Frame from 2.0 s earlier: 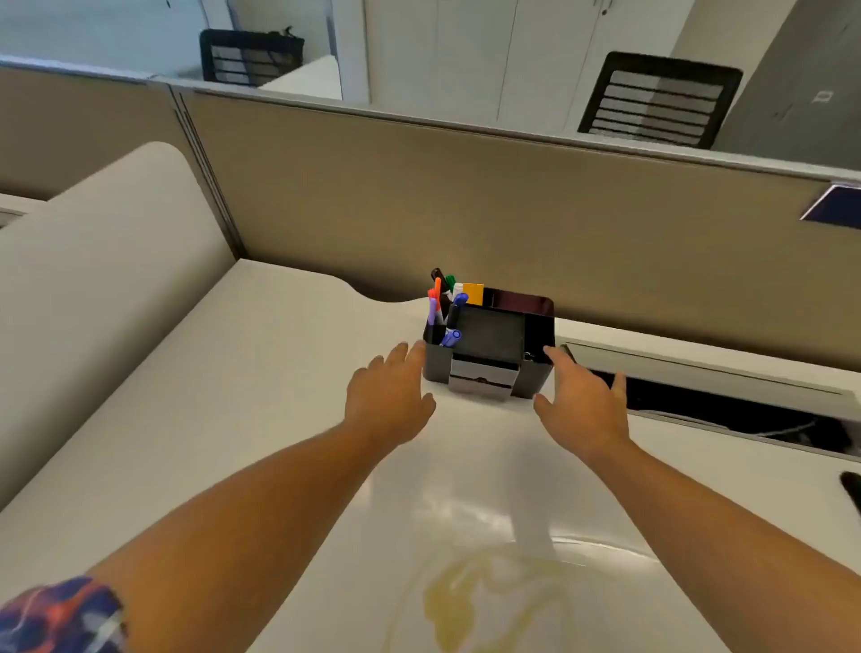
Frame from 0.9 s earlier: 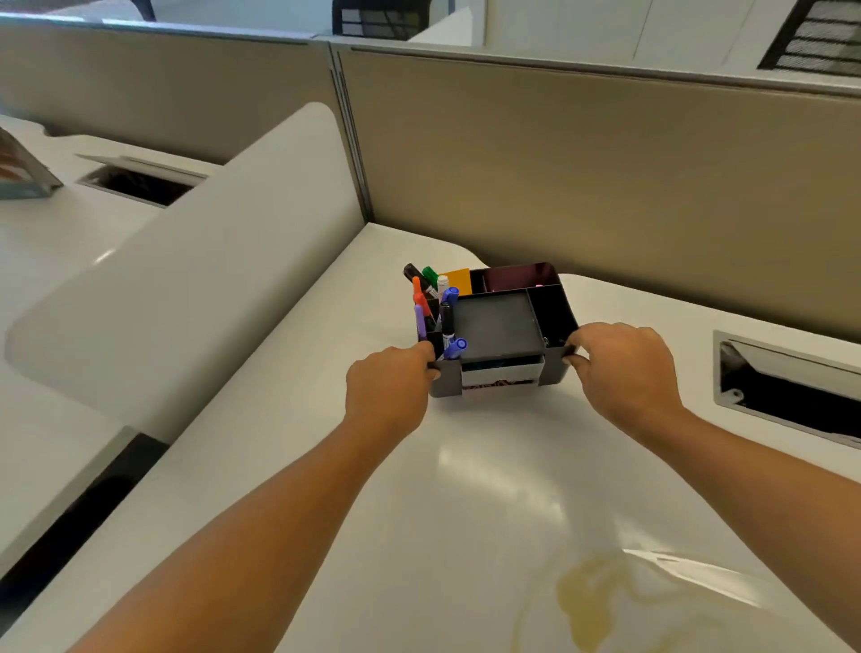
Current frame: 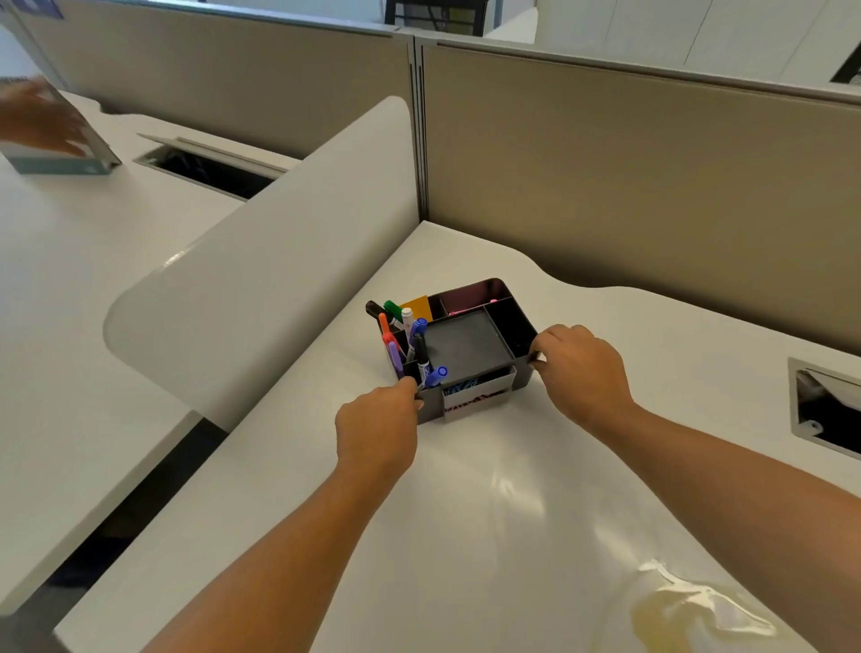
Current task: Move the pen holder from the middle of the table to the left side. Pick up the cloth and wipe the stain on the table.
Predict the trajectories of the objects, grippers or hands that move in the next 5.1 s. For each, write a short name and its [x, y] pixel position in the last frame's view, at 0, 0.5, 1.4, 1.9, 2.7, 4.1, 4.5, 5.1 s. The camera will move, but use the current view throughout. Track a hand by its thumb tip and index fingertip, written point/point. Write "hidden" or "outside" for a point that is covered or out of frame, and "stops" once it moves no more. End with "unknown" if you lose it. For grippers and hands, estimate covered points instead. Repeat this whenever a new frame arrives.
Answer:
green cloth with black trim: hidden hidden outside outside hidden outside outside [696, 598]
left hand: [417, 402]/[408, 397] [481, 573]/[455, 509] outside outside outside outside/[499, 617] [457, 581]/[446, 520] [446, 575]/[444, 519]
right hand: [540, 358]/[539, 352] [647, 539]/[657, 505] outside outside unknown

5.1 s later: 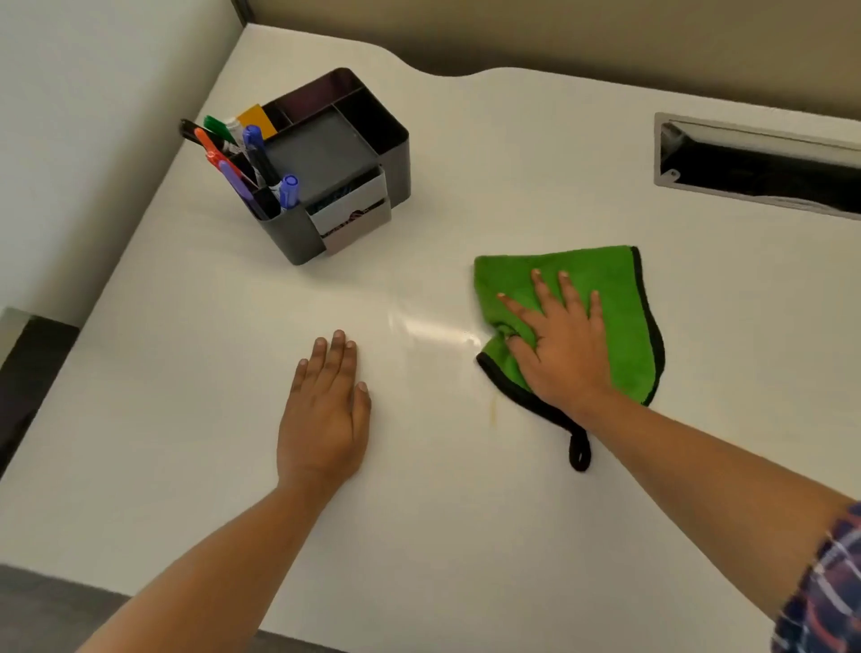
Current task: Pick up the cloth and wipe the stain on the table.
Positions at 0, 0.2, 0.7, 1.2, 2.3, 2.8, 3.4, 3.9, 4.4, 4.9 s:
green cloth with black trim: [570, 334] [525, 415] [508, 280] [518, 485] [842, 497] [756, 536] [712, 381] outside [691, 441] outside
left hand: [357, 384]/[348, 341] [356, 384]/[349, 341] [358, 384]/[349, 340] [352, 385]/[344, 342] [425, 406]/[399, 362] [419, 410]/[399, 364] stops
right hand: [507, 335]/[504, 298] [474, 488]/[441, 429] [444, 288]/[447, 246] [485, 574]/[432, 499] [756, 456]/[780, 413] [655, 553]/[661, 470] [627, 386]/[638, 322] [798, 491]/[836, 435] [610, 477]/[610, 395] [848, 453]/outside

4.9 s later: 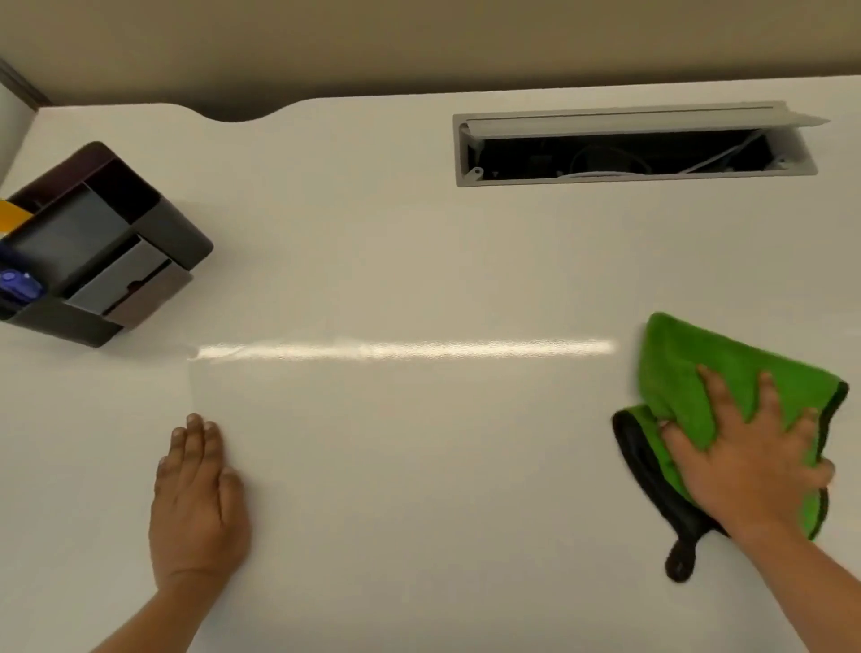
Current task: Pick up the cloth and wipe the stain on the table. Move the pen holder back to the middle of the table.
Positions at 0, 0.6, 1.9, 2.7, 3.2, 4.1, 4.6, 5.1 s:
green cloth with black trim: [733, 427] [466, 429] [367, 391] [682, 409] [437, 469] [555, 383] [490, 435] [517, 404]
left hand: [224, 469]/[208, 428] [224, 469]/[208, 424] [203, 469]/[189, 421] [221, 468]/[207, 424] [220, 472]/[209, 423] [219, 470]/[207, 424] [220, 470]/[206, 424] [227, 465]/[201, 422]
right hand: [661, 415]/[700, 380] [413, 483]/[388, 423] [273, 435]/[267, 384] [618, 407]/[631, 358] [401, 533]/[390, 463] [503, 409]/[518, 352] [376, 489]/[407, 407] [318, 476]/[326, 387]

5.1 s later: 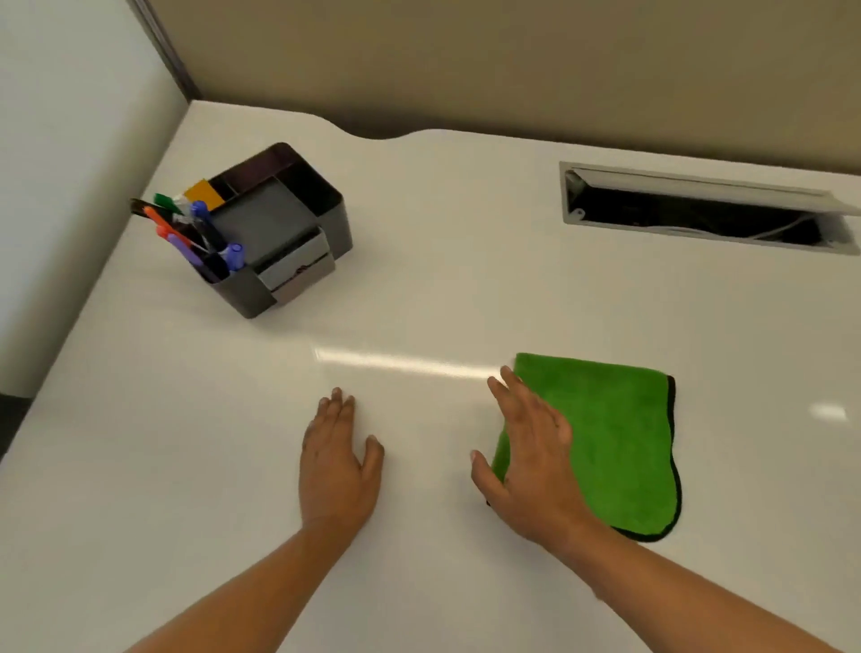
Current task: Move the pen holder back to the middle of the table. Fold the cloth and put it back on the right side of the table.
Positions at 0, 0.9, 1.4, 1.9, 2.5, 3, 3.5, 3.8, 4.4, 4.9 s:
black pen holder with pens: [266, 230] [270, 231] [346, 193] [498, 157] [507, 171] [499, 164] stops
green cloth with black trim: [592, 442] [592, 442] [592, 442] [592, 442] [592, 442] [592, 442] [573, 449] [540, 444] [527, 446] [551, 458]
left hand: [370, 436]/[346, 396] [223, 292]/[192, 255] [295, 246]/[288, 235] [443, 174]/[435, 165] [450, 182]/[444, 171] [473, 317]/[449, 282] [532, 491]/[500, 463] [559, 508]/[560, 543] [492, 440]/[496, 451] [555, 480]/[504, 476]
right hand: [474, 450]/[490, 376] [336, 231]/[337, 220] [404, 204]/[420, 203] [548, 179]/[563, 181] [550, 199]/[565, 199] [622, 327]/[651, 305] [621, 437]/[620, 446] [593, 468]/[578, 475] [588, 410]/[591, 379] [639, 446]/[614, 415]

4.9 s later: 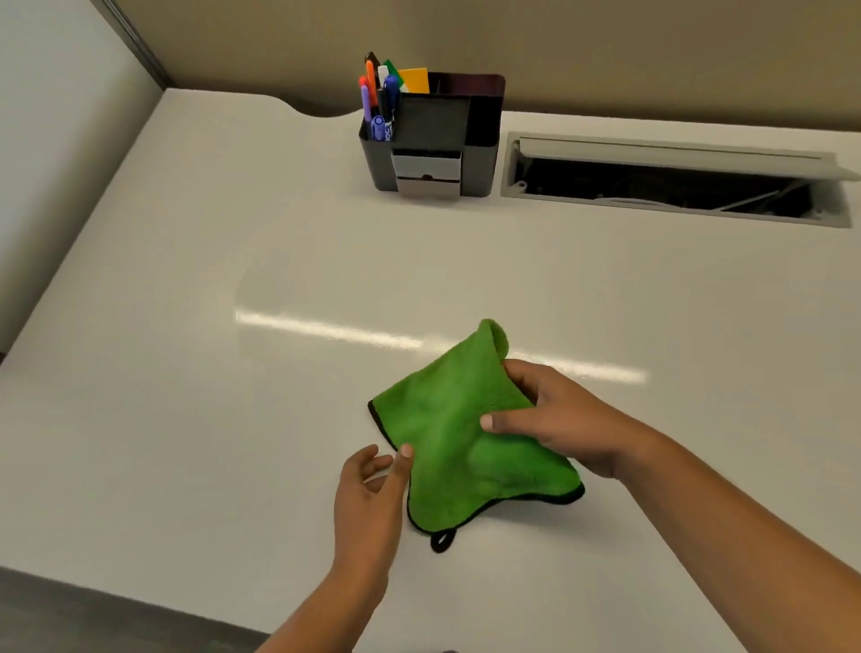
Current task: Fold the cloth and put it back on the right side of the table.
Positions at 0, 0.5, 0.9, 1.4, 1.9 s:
green cloth with black trim: [468, 434] [665, 463] [781, 453] [824, 353] [831, 356]
left hand: [405, 447]/[381, 443] [661, 472]/[659, 440] [805, 458]/[767, 347] [834, 355]/[806, 332] [817, 369]/[831, 279]
right hand: [482, 418]/[468, 387] [817, 456]/[774, 385] outside outside [844, 322]/outside

